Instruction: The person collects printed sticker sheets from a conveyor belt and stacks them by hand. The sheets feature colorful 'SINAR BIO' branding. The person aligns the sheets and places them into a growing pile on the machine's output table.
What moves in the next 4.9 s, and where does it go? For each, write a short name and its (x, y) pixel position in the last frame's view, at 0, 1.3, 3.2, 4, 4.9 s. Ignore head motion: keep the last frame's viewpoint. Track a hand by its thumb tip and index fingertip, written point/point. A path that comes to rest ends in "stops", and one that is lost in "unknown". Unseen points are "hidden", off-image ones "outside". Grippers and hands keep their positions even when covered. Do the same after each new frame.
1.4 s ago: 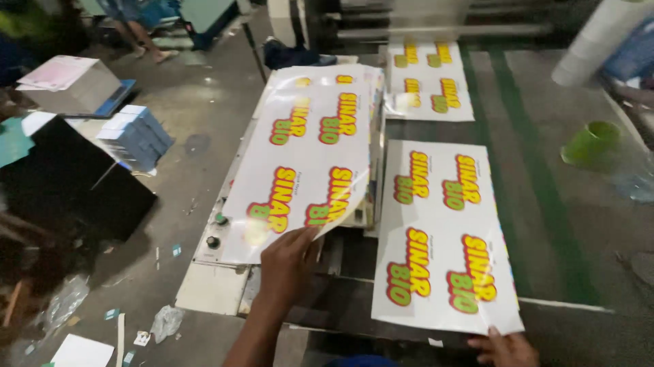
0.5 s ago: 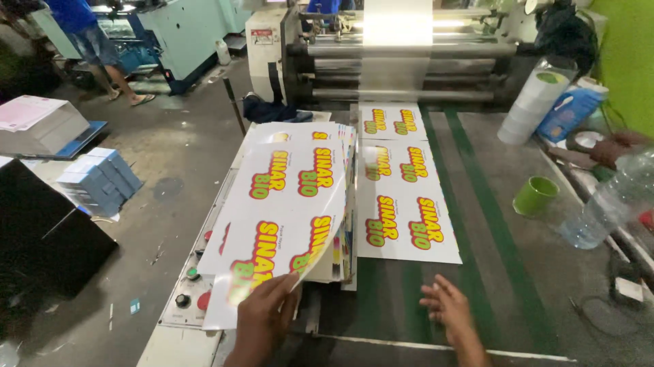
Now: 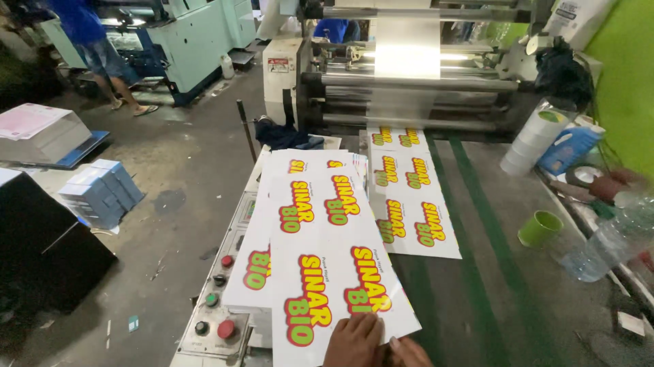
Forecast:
SINAR BIO printed sheet: (329, 250) (443, 271) (436, 162) (436, 162) hidden
SINAR BIO printed sheet: (261, 229) (312, 222) (436, 300) (434, 251) (424, 154)
left hand: (383, 346)/(378, 323) (322, 309)/(320, 301) (323, 318)/(322, 312) (316, 295)/(315, 286) (341, 318)/(335, 304)
right hand: (395, 338)/(385, 335) outside outside (466, 347)/(462, 346) unknown

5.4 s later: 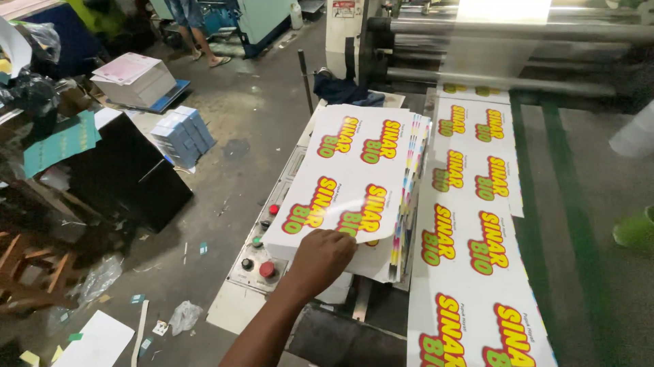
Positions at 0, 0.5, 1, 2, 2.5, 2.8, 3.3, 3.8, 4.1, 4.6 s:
SINAR BIO printed sheet: hidden (490, 264) (531, 219) (457, 137) stops
SINAR BIO printed sheet: (342, 175) (350, 171) (351, 177) (378, 205) (423, 232) (446, 246) (480, 266) (478, 251) (476, 219) (475, 163)
SINAR BIO printed sheet: hidden hidden hidden (340, 174) (340, 174) (340, 174) (352, 171) (340, 171) stops
left hand: (354, 254)/(349, 254) (344, 255)/(342, 248) (342, 258)/(340, 251) (422, 315)/(423, 307) (366, 289)/(360, 254) (348, 273)/(350, 261) (357, 261)/(355, 249) (398, 324)/(396, 314) (340, 299)/(339, 294) (242, 278)/(232, 273)

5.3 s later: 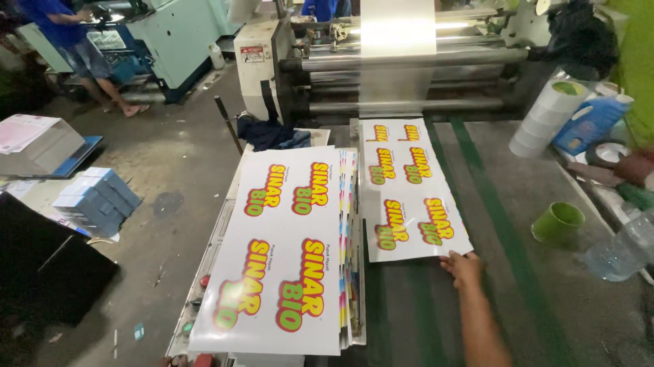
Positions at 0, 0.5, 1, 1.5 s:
SINAR BIO printed sheet: (411, 194) (422, 268) (414, 247) (407, 219)
right hand: (453, 254)/(455, 251) (474, 338)/(475, 335) (469, 331)/(469, 331) (455, 283)/(455, 280)

